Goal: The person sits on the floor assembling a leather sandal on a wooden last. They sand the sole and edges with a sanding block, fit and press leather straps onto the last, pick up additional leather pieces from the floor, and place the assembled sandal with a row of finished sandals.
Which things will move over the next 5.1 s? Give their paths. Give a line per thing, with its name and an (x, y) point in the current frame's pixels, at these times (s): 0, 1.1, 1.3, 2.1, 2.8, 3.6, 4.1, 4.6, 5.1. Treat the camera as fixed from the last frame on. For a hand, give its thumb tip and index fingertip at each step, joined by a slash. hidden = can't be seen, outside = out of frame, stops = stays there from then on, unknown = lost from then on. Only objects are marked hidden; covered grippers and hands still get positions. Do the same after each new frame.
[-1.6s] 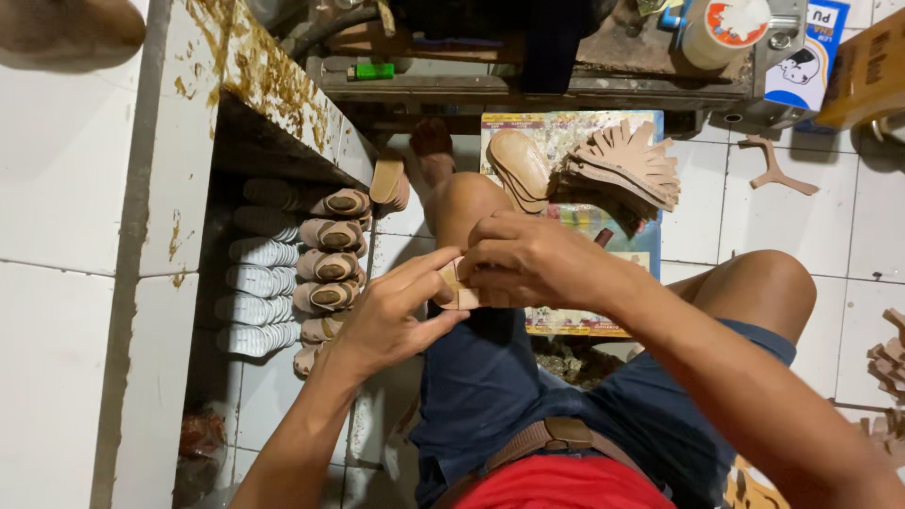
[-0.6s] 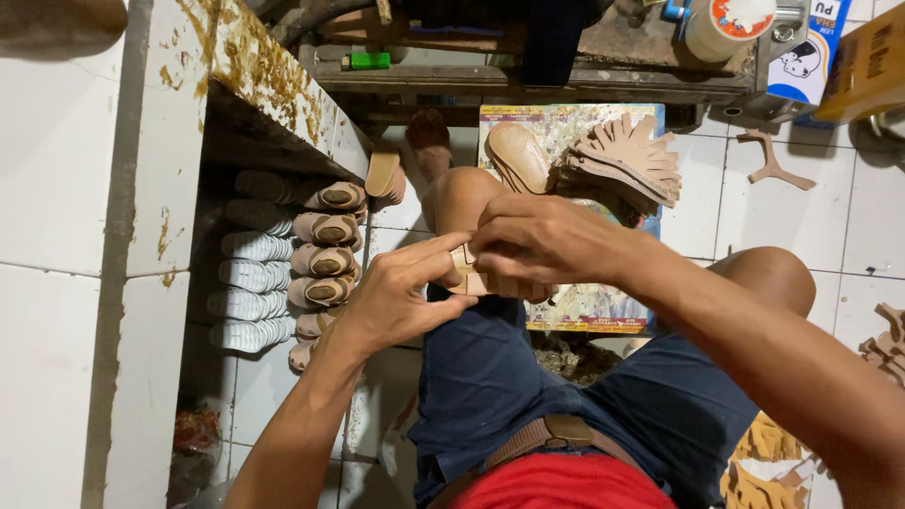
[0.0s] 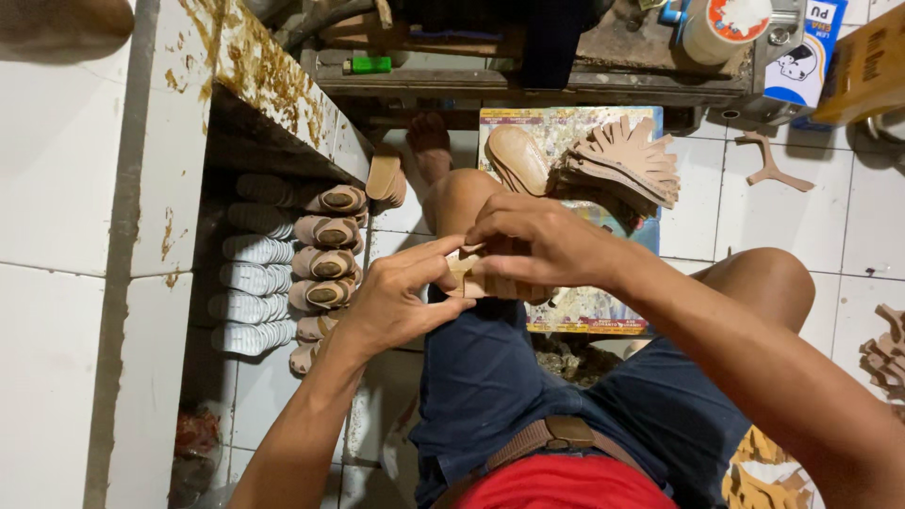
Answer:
beige leather sandal on a last: (488, 280) (490, 252) (490, 278) (602, 132) (883, 285) outside (759, 472) (715, 498) (680, 482)
left hand: (465, 301)/(444, 288) (461, 276)/(440, 266) (475, 297)/(469, 269) (556, 190)/(527, 96) outside/(892, 294) outside/(835, 464) (791, 437)/(760, 437) (744, 452)/(717, 459) (704, 466)/(699, 434)
right hand: (478, 263)/(474, 242) (481, 219)/(464, 178) (480, 269)/(475, 244) (595, 216)/(592, 140) (892, 361)/(810, 288) (888, 494)/(792, 433) (810, 462)/(765, 413) (752, 462)/(715, 435) (718, 447)/(688, 426)

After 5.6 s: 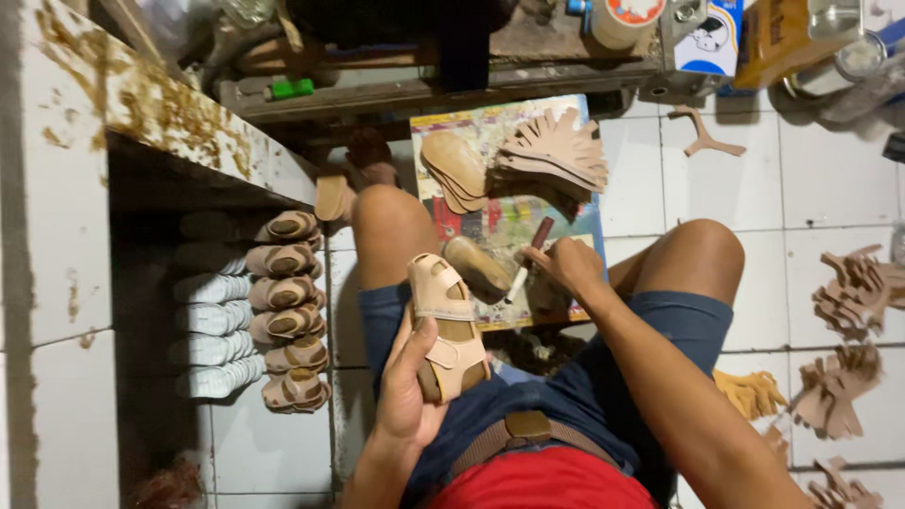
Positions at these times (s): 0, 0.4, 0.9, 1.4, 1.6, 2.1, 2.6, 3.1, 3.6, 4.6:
beige leather sandal on a last: (447, 328) (377, 281) (409, 244) (425, 206) (430, 202) (446, 194) (456, 187) (455, 185) (452, 176) (462, 194)
maroon and white sanding tube: (530, 257) (528, 278) (453, 265) (469, 235) (485, 220) (498, 212) (474, 215) (509, 170) (516, 165) (526, 167)
left hand: (426, 318)/(447, 286) (337, 271)/(364, 231) (388, 211)/(391, 181) (413, 176)/(414, 152) (424, 170)/(422, 147) (440, 166)/(435, 145) (455, 162)/(440, 140) (443, 152)/(438, 131) (441, 143)/(436, 126) (483, 216)/(476, 145)
right hand: (511, 244)/(548, 262) (536, 258)/(505, 243) (472, 291)/(457, 249) (486, 248)/(465, 220) (498, 234)/(479, 202) (510, 224)/(494, 191) (503, 237)/(493, 205) (521, 189)/(513, 152) (519, 189)/(510, 152) (530, 185)/(518, 149)

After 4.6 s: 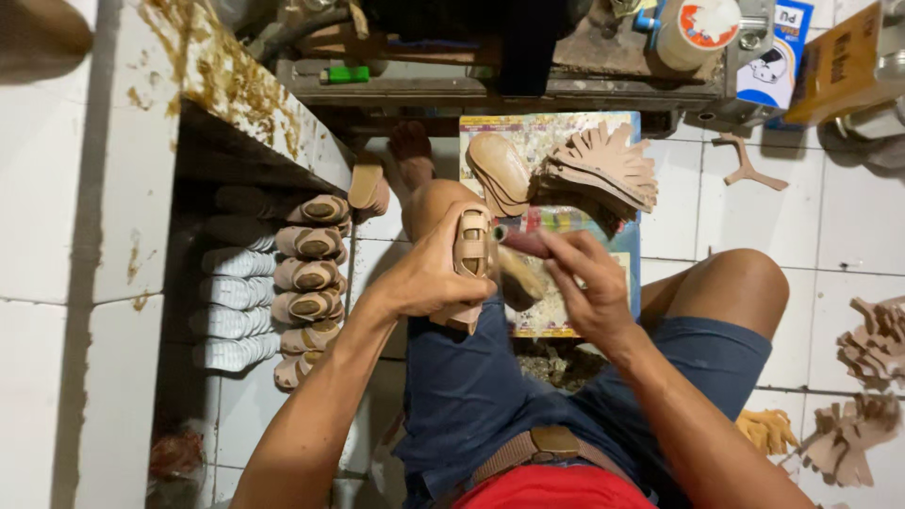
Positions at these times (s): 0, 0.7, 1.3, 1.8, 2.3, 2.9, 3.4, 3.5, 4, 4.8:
beige leather sandal on a last: (471, 262) (467, 249) (490, 251) (479, 249) (481, 260) (485, 266) (492, 258) (498, 253) (477, 230) (536, 268)
maroon and white sanding tube: (537, 247) (559, 249) (527, 272) (539, 259) (551, 269) (544, 261) (558, 260) (526, 235) (536, 251) (559, 210)
left hand: (489, 287)/(491, 214) (496, 285)/(482, 209) (506, 299)/(513, 210) (491, 289)/(496, 209) (506, 295)/(509, 211) (505, 297)/(511, 219) (508, 292)/(512, 214) (510, 284)/(516, 204) (499, 269)/(497, 187) (636, 338)/(624, 249)
right hand: (540, 262)/(532, 231) (551, 270)/(547, 234) (540, 284)/(543, 251) (543, 271)/(536, 235) (552, 286)/(551, 252) (550, 277)/(545, 242) (558, 273)/(556, 234) (546, 264)/(547, 227) (540, 261)/(536, 228) (563, 263)/(551, 228)

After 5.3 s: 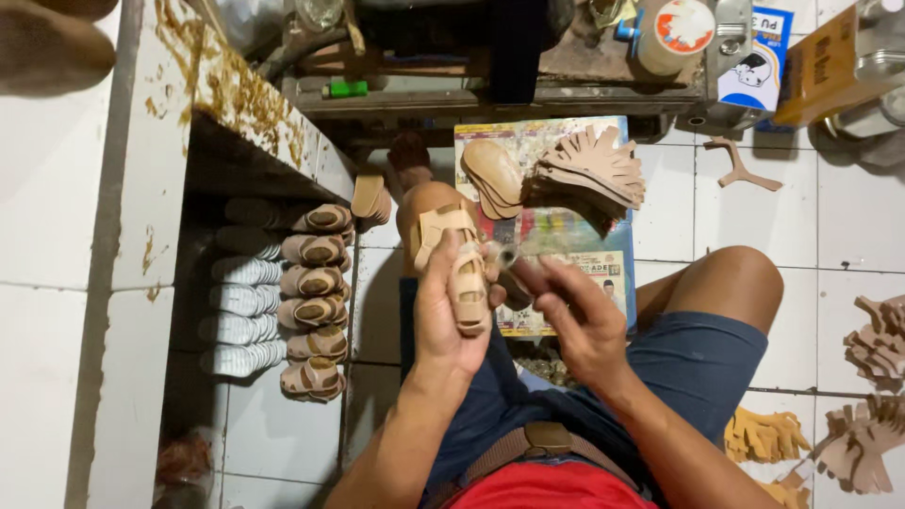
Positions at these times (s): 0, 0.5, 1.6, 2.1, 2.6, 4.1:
beige leather sandal on a last: (457, 269) (465, 269) (471, 243) (451, 239) (414, 212) (426, 211)
maroon and white sanding tube: (534, 279) (531, 310) (504, 299) (538, 279) (445, 259) (458, 227)
left hand: (443, 241)/(464, 237) (459, 238)/(473, 246) (463, 210)/(480, 221) (441, 210)/(460, 206) (398, 187)/(377, 172) (414, 180)/(405, 162)
right hand: (540, 299)/(538, 265) (545, 318)/(536, 290) (531, 298)/(522, 272) (551, 286)/(541, 260) (470, 269)/(458, 240) (479, 239)/(466, 211)

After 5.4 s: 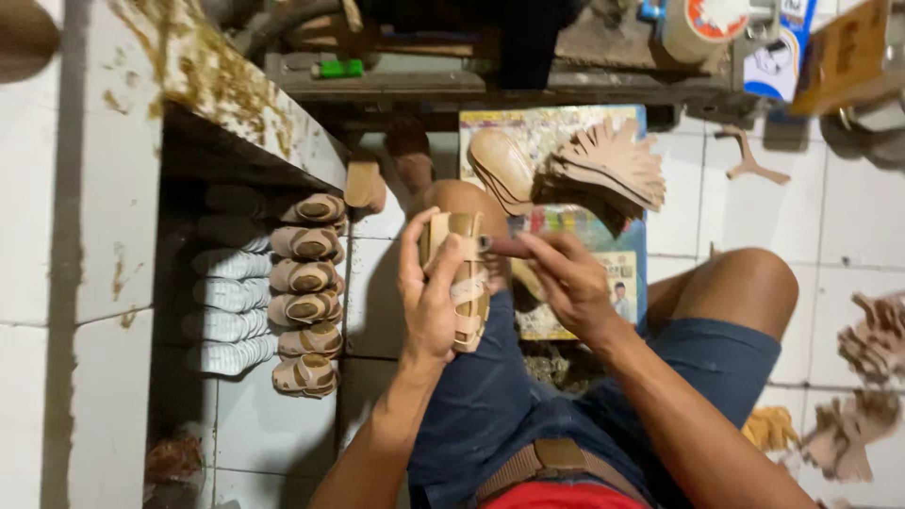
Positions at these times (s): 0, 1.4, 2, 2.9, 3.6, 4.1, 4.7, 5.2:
beige leather sandal on a last: (460, 279) (501, 303) (537, 302) (331, 292) (319, 305) (328, 315) stops
maroon and white sanding tube: (523, 247) (563, 262) (624, 391) (627, 201) (593, 209) (591, 214) (606, 225) (606, 225)
bare wooden shoe last: (527, 283) (527, 283) (527, 283) (527, 283) (527, 283) (527, 283) (565, 216) (589, 232)
tan insole: (501, 165) (501, 165) (501, 165) (501, 165) (501, 165) (520, 112) (540, 112) (501, 138)
left hand: (454, 241)/(439, 208) (533, 322)/(512, 255) (458, 336)/(591, 347) (271, 288)/(277, 279) (286, 252)/(273, 268) (559, 57)/(523, 42) (585, 70)/(559, 76) (549, 94)/(567, 93)
right hand: (530, 263)/(521, 234) (561, 301)/(551, 298) (608, 416)/(623, 389) (547, 225)/(550, 207) (545, 184)/(549, 170) (601, 175)/(634, 136) (592, 215)/(598, 168) (619, 217)/(610, 209)

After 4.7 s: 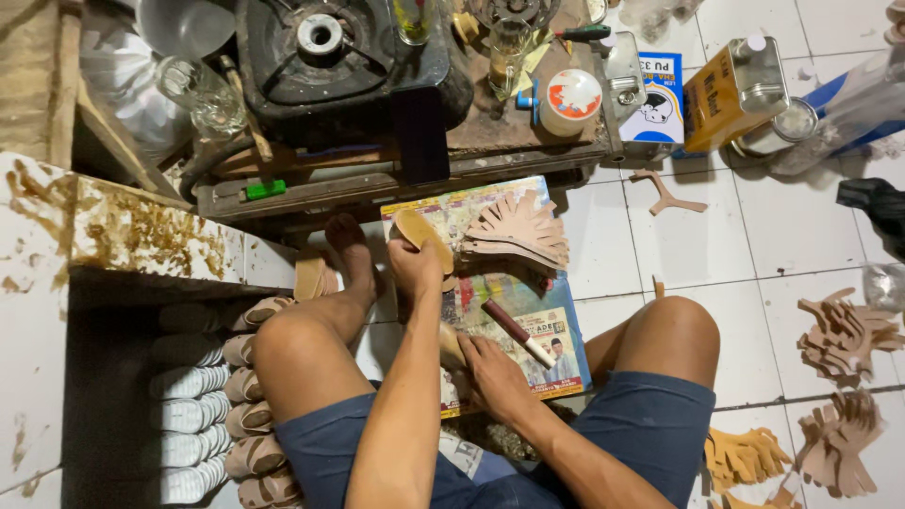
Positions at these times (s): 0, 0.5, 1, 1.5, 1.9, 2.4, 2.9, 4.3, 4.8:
bare wooden shoe last: (455, 348) (478, 359) (486, 344) (507, 380) (508, 390) (517, 459) (499, 385) (512, 258) (481, 228)
tan insole: (423, 240) (372, 311) (461, 363) (471, 397) (476, 405) (470, 394) (463, 384) hidden hidden
fringed beige leather upper piece: (518, 228) (518, 228) (518, 228) (518, 228) (518, 228) (518, 228) (518, 228) (498, 213) (566, 210)
left hand: (426, 227)/(405, 233) (364, 284)/(392, 271) (529, 465)/(453, 379) outside/(462, 389) outside/(476, 408) outside/(518, 444) outside/(452, 390) (546, 252)/(524, 186) (498, 220)/(458, 176)
right hand: (455, 369)/(453, 320) (474, 376)/(473, 358) (505, 449)/(525, 394) (527, 497)/(568, 448) (528, 499)/(563, 461) (531, 491)/(523, 433) (522, 486)/(556, 438) (501, 176)/(501, 172) (581, 204)/(563, 186)

